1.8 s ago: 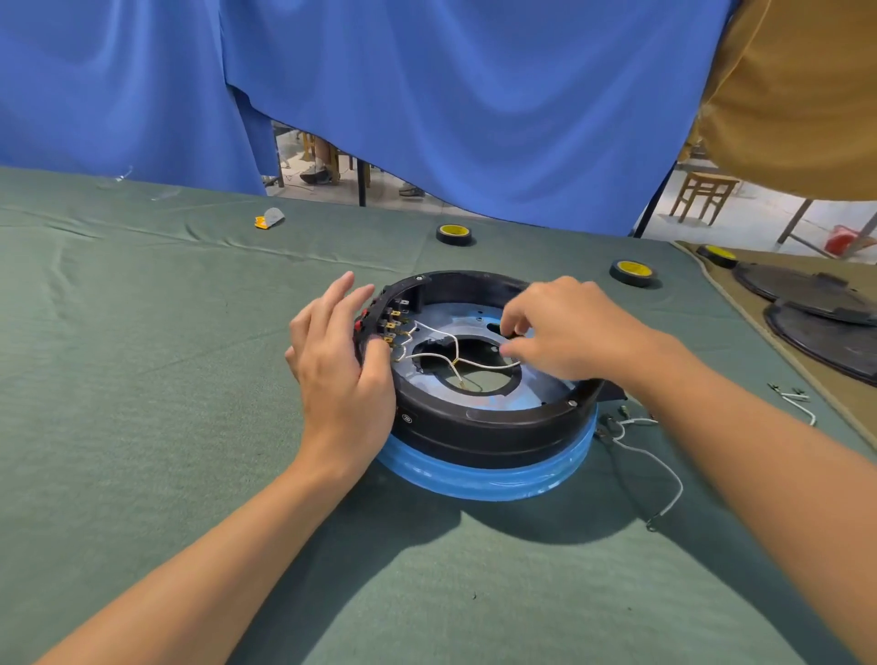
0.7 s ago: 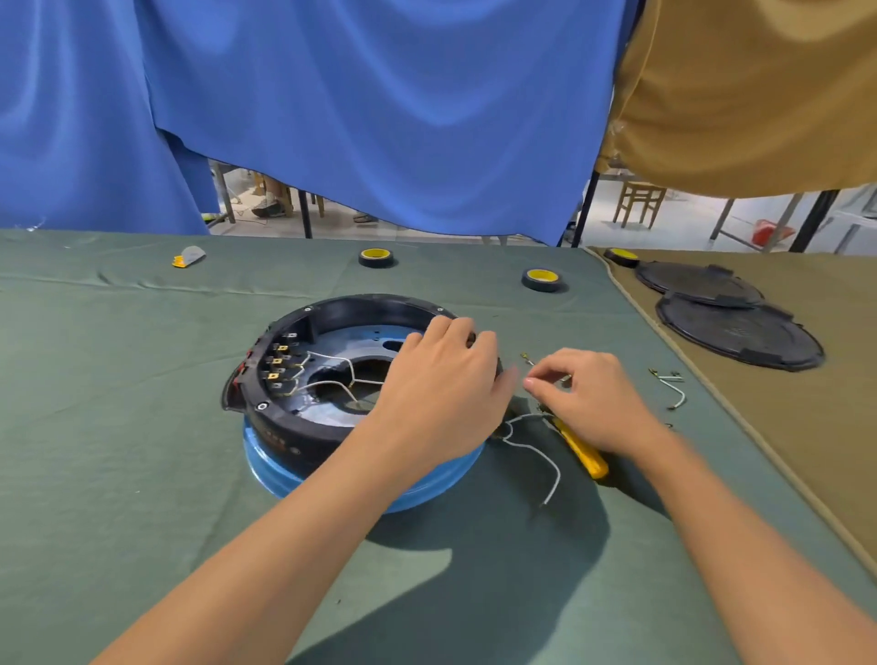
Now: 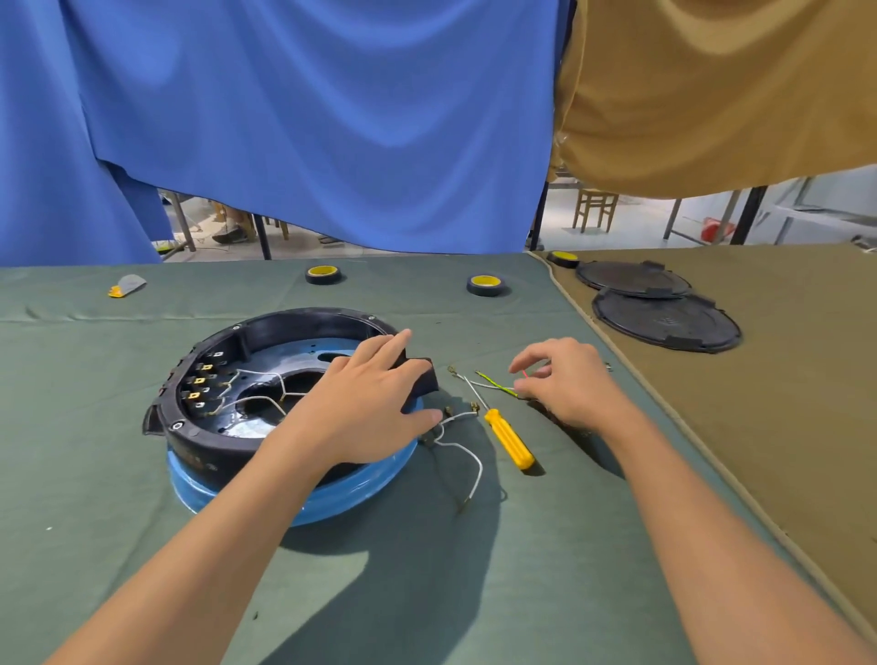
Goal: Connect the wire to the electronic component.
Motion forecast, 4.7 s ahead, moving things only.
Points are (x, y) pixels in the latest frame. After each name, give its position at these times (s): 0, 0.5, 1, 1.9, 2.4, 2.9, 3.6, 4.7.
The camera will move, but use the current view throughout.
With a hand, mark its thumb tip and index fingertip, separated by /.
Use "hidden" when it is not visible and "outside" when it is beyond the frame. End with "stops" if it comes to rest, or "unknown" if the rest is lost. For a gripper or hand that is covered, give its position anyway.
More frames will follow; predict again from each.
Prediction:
white wire with brass terminals: hidden hidden (529, 360) (343, 324) (282, 352) (258, 368) (262, 366) (256, 369)
left hand: (439, 408)/(431, 354) (444, 409)/(434, 357) (445, 404)/(435, 359) (332, 287)/(339, 285) (196, 327)/(194, 331) (200, 363)/(203, 354) (190, 359)/(206, 351) (186, 357)/(200, 351)
right hand: (515, 382)/(507, 375) (586, 375)/(554, 361) (546, 360)/(539, 348) (337, 306)/(336, 305) (276, 333)/(271, 343) (250, 358)/(249, 368) (248, 360)/(251, 361) (242, 360)/(240, 369)

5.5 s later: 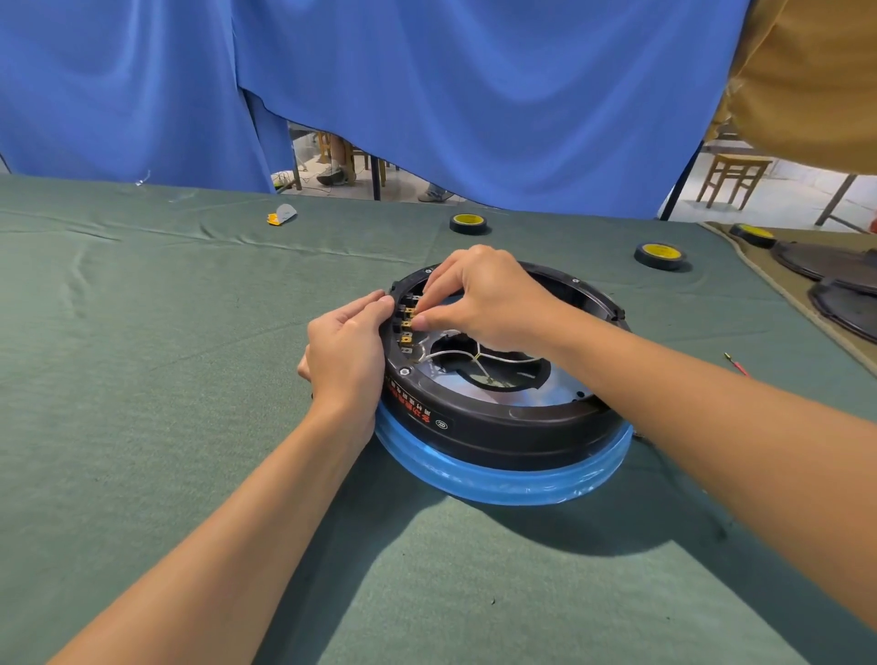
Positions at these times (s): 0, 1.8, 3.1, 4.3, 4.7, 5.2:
white wire with brass terminals: (437, 337) (423, 337) (644, 378) stops
long white wire: hidden hidden (708, 377) (708, 377) (708, 377) (724, 359)
yellow-green wire: hidden (691, 369) (691, 369) (704, 353) (784, 321) hidden
left hand: (393, 295)/(403, 291) (390, 294)/(406, 297) (525, 290)/(528, 282) (666, 366)/(635, 329) (667, 368)/(632, 333) (669, 368)/(633, 338)
right hand: (408, 319)/(410, 314) (405, 315)/(411, 315) (694, 330)/(685, 336) (725, 354)/(719, 363) (780, 328)/(779, 330) (724, 347)/(727, 345)

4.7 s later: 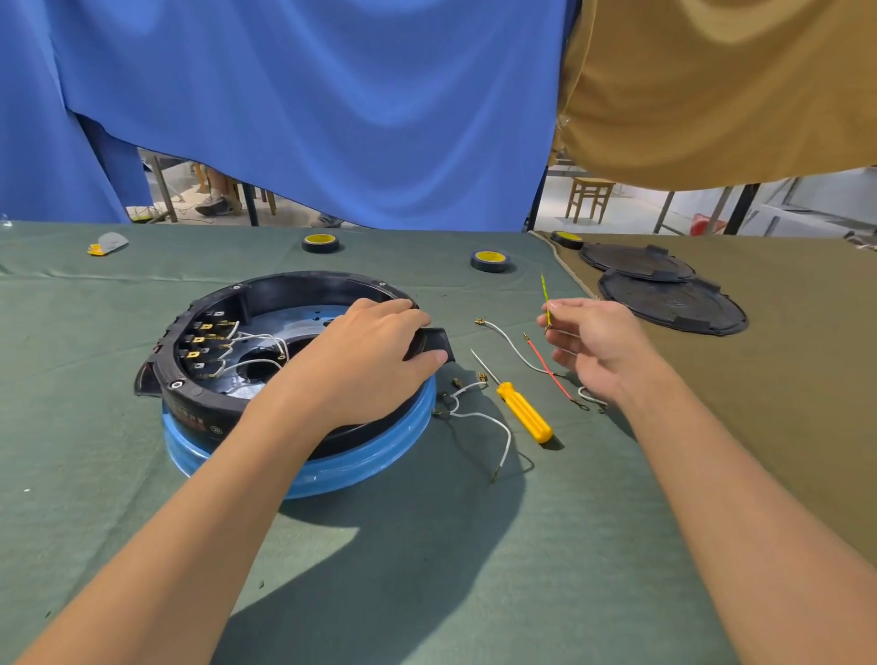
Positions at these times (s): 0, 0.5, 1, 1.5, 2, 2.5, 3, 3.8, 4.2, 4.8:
long white wire: (518, 352) (506, 338) (462, 280) (419, 300) (363, 265) (240, 281) (279, 355) (285, 355) (263, 369) (240, 365)
yellow-green wire: (547, 302) hidden hidden hidden hidden (537, 349) stops
red wire: (551, 372) (527, 365) (491, 356) (446, 385) stops
left hand: (441, 348)/(426, 324) (442, 348)/(427, 328) (432, 321)/(415, 277) (379, 256)/(391, 279) (356, 239)/(369, 253) (179, 281)/(182, 282) (193, 323)/(197, 298) (149, 330)/(167, 317) (163, 331)/(166, 317) (161, 331)/(161, 313)
right hand: (545, 308)/(541, 309) (514, 329)/(521, 327) (473, 304)/(468, 312) (441, 324)/(434, 327) (368, 259)/(348, 250) (221, 275)/(210, 286) (239, 356)/(236, 361) (232, 355)/(232, 355) (217, 346)/(220, 344) (218, 345)/(214, 348)

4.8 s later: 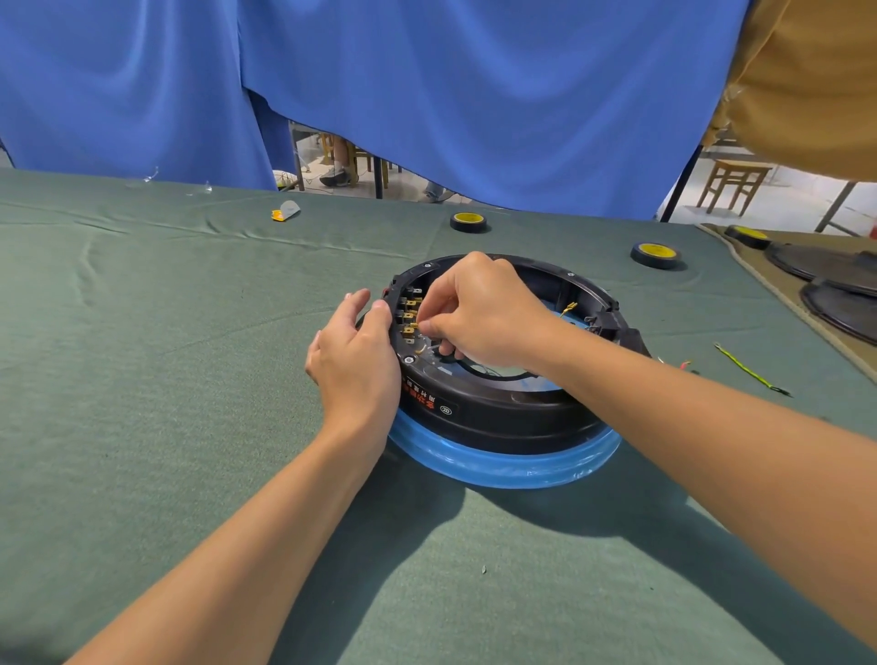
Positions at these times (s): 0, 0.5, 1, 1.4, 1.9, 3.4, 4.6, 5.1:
long white wire: (436, 343) (440, 343) (445, 344) (485, 342) stops
short bent white wire: (831, 429) (831, 429) (831, 429) (831, 429) hidden (647, 299) (469, 328) (445, 345)
left hand: (377, 303)/(364, 283) (365, 302)/(363, 288) (367, 304)/(351, 286) (403, 285)/(394, 252) (604, 363)/(547, 380) (609, 301)/(616, 322) (411, 279)/(394, 272) unknown
right hand: (419, 321)/(414, 323) (417, 324)/(415, 326) (416, 323)/(412, 325) (496, 288)/(483, 300) (759, 408)/(742, 402) (668, 293)/(654, 270) (444, 323)/(445, 330) (429, 335)/(432, 345)

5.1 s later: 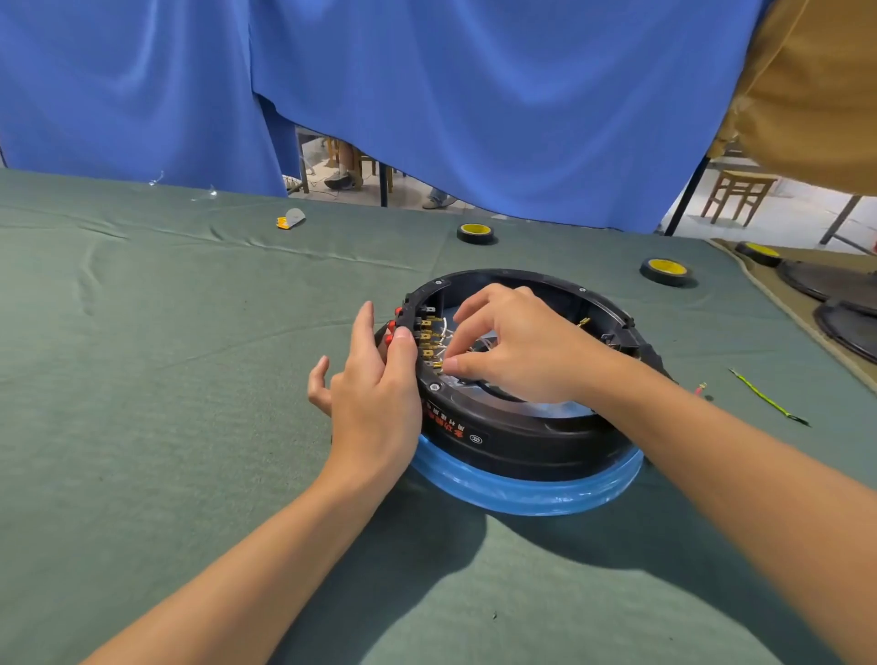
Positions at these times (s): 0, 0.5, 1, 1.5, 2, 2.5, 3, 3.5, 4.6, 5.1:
round black and blue cooker base: (522, 392) (523, 391) (522, 391) (519, 394) (520, 393) (520, 392) (512, 382) stops
short bent white wire: (455, 370) (451, 370) (447, 368) (444, 365) (443, 362) (492, 360) stops
branched white wire: (675, 458) (675, 458) (675, 458) (675, 458) (675, 458) (675, 458) (675, 458) (723, 510) (733, 354) (685, 355)
red wire: (700, 391) (700, 391) (700, 391) (700, 391) (700, 391) (700, 391) (700, 391) (700, 391) (741, 458) (724, 467)
right hand: (439, 359)/(441, 368) (439, 351)/(440, 363) (430, 361)/(431, 368) (429, 361)/(433, 364) (437, 358)/(436, 364) (459, 337)/(452, 344) (680, 372)/(674, 380) (651, 454)/(684, 463) (781, 329)/(779, 366) (678, 286)/(633, 266)

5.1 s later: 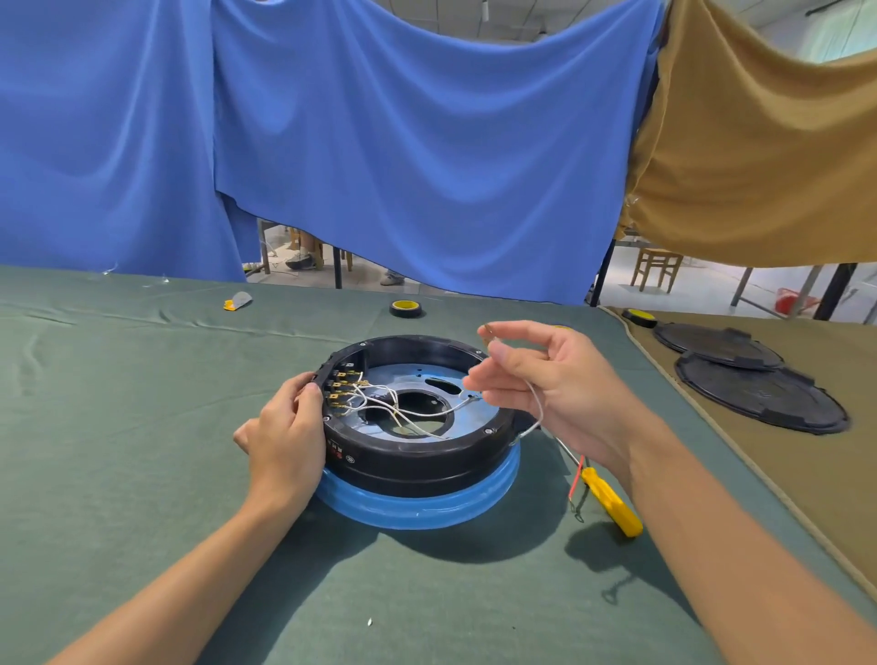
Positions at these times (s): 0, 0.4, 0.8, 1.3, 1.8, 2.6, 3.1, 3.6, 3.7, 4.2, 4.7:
round black and blue cooker base: (415, 429) (413, 431) (412, 432) (431, 450) (430, 452) (425, 451) (431, 452) stops
branched white wire: (534, 398) (437, 391) (439, 373) (424, 399) (416, 408) (424, 408) (418, 406) stops
left hand: (306, 387)/(321, 369) (311, 384)/(312, 358) (319, 377)/(316, 351) (330, 392)/(318, 377) (336, 385)/(322, 374) (333, 380)/(354, 363) (326, 383)/(334, 360) stops
right hand: (491, 345)/(476, 332) (396, 367)/(393, 325) (390, 363)/(379, 332) (385, 373)/(374, 380) (381, 396)/(371, 390) (374, 390)/(370, 392) (364, 390)/(360, 392) (365, 383)/(362, 388) (363, 383)/(362, 387) (359, 383)/(356, 387) (356, 386)/(355, 383)

